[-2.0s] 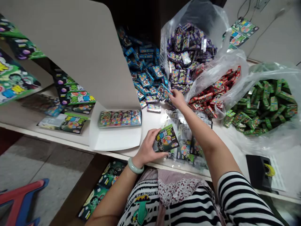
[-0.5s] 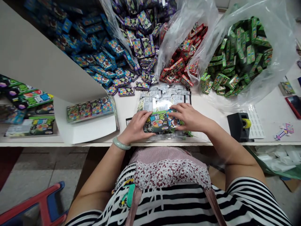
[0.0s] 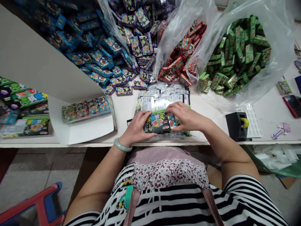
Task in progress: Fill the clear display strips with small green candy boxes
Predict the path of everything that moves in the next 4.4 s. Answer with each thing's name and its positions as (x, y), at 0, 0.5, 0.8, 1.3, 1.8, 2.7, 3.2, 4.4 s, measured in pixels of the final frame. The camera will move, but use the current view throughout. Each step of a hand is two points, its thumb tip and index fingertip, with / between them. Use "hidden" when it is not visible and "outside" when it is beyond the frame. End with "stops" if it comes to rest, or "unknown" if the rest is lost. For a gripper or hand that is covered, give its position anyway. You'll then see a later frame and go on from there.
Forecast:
clear display strip with printed card: (158, 122) (158, 125) (155, 128) (146, 132) (144, 135) (148, 134) (150, 129) (148, 133)
small blue candy box: (171, 120) (164, 113) (156, 114) (143, 118) (141, 123) (147, 120) (149, 115) hidden
left hand: (156, 134)/(153, 112) (155, 124)/(149, 111) (148, 127)/(144, 111) (133, 119)/(134, 115) (137, 118)/(134, 120) (140, 125)/(140, 124) (143, 120)/(141, 116) (140, 121)/(142, 121)
right hand: (171, 130)/(164, 114) (167, 120)/(165, 112) (163, 119)/(166, 113) (152, 118)/(152, 115) (141, 120)/(148, 118) (151, 124)/(149, 124) (210, 118)/(208, 117) (146, 117)/(148, 116)

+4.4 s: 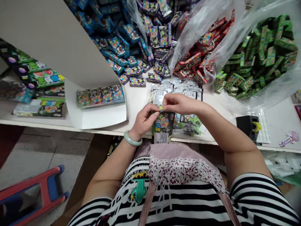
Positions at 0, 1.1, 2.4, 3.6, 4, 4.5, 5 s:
clear display strip with printed card: (163, 126) (91, 86) (97, 94) stops
clear display strip with printed card: hidden (152, 109) (158, 111) (164, 107) (164, 115) (171, 124) (172, 127)
left hand: (158, 113)/(159, 113) (87, 98)/(81, 86) (154, 108)/(157, 106) (158, 114)/(159, 109) (158, 111)/(157, 103) (165, 117)/(162, 100) (165, 110)/(163, 111)
right hand: (163, 109)/(165, 109) (177, 95)/(177, 96) (167, 99)/(172, 97) (172, 100)/(172, 100) (170, 122)/(173, 118) (182, 114)/(185, 101) (181, 111)/(181, 114)

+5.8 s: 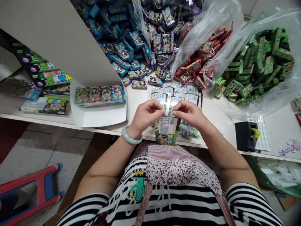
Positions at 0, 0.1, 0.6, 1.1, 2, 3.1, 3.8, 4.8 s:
clear display strip with printed card: (166, 129) (166, 130) (165, 130) (167, 127) (172, 128) (166, 126) (156, 106) (161, 115)
small green candy box: hidden hidden hidden hidden hidden hidden (232, 92) (195, 109)
left hand: (165, 111)/(162, 111) (164, 113)/(161, 115) (163, 118)/(163, 114) (162, 115)/(159, 113) (167, 115)/(164, 114) (164, 116)/(165, 109) (147, 105)/(140, 98) (154, 122)/(151, 105)
right hand: (169, 113)/(174, 113) (170, 114)/(174, 116) (174, 117)/(173, 118) (184, 116)/(182, 111) (211, 115)/(211, 117) (167, 104)/(169, 105) (232, 93)/(232, 95) (199, 111)/(199, 100)

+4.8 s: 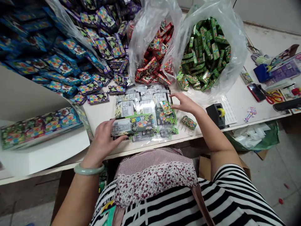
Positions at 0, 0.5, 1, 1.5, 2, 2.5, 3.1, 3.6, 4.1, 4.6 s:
clear display strip with printed card: (133, 125) (135, 120) (136, 122) (138, 126) (134, 121) (124, 121) (127, 123) (127, 124) (133, 125) (136, 126)
small green candy box: (166, 107) (161, 108) (153, 110) (156, 122) hidden hidden hidden hidden hidden hidden
small red candy box: hidden hidden hidden hidden hidden hidden (161, 110) (158, 111) (152, 118) (149, 120)
left hand: (127, 135)/(117, 118) (133, 132)/(127, 112) (133, 134)/(126, 114) (136, 138)/(132, 117) (134, 134)/(126, 113) (127, 133)/(116, 113) (129, 135)/(118, 115) (129, 136)/(119, 116) (132, 140)/(124, 118) (134, 140)/(128, 118)
right hand: (169, 108)/(167, 98) (162, 118)/(155, 104) (155, 120)/(147, 106) (157, 130)/(146, 118) (148, 111)/(142, 107) unknown

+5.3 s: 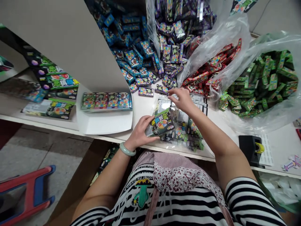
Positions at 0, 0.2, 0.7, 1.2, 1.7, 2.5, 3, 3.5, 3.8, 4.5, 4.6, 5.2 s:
clear display strip with printed card: (160, 123) (158, 125) (154, 121) (158, 119) (167, 126) (167, 125) (169, 126) (170, 122) (166, 122) (153, 120) (150, 121) (146, 117)
small purple candy box: (161, 90) (159, 90) (173, 110) (180, 115) (184, 123) (186, 120) (185, 124) (181, 119) hidden hidden hidden hidden
small blue candy box: hidden hidden hidden hidden hidden hidden hidden hidden hidden (143, 73) (143, 72) (179, 94)
left hand: (158, 137)/(155, 115) (156, 138)/(152, 116) (154, 134)/(149, 114) (157, 132)/(153, 112) (161, 136)/(163, 116) (162, 137)/(163, 116) (163, 138)/(165, 118) (164, 136)/(163, 115) (163, 135)/(161, 114) (154, 135)/(146, 112) (153, 135)/(144, 113) (149, 129)/(141, 110)
right hand: (168, 97)/(166, 93) (159, 93)/(160, 90) (177, 109)/(174, 107) (180, 120)/(182, 107) (187, 132)/(178, 120) (187, 127)/(184, 113) (186, 134)/(180, 120) (182, 128)/(181, 116) (178, 123)/(175, 114) (144, 76)/(147, 73) (141, 75)/(147, 72) (179, 99)/(178, 94)

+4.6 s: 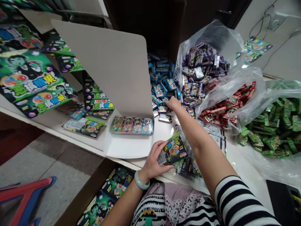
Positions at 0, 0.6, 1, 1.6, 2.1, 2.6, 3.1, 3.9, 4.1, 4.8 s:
clear display strip with printed card: (173, 151) (169, 146) (179, 145) (187, 150) (189, 153) (192, 159) (194, 164) (201, 162) (200, 172) (200, 178)
small blue candy box: (166, 100) (200, 124) (213, 147) (205, 151) (222, 155) (215, 162) (214, 174) (212, 156) (204, 154) (201, 161)
left hand: (173, 166)/(168, 141) (170, 158)/(165, 138) (179, 160)/(175, 138) (186, 163)/(185, 142) (185, 167)/(187, 145) (185, 172)/(190, 150) (183, 173)/(191, 153) (198, 174)/(195, 149) (195, 166)/(192, 147) (194, 160)/(193, 155)
right hand: (164, 102)/(169, 100) (199, 129)/(199, 124) (211, 153)/(213, 141) (201, 155)/(208, 149) (216, 165)/(221, 152) (218, 171)/(210, 157) (220, 183)/(207, 167) (213, 168)/(212, 157) (213, 165)/(215, 153) (210, 167)/(209, 160)

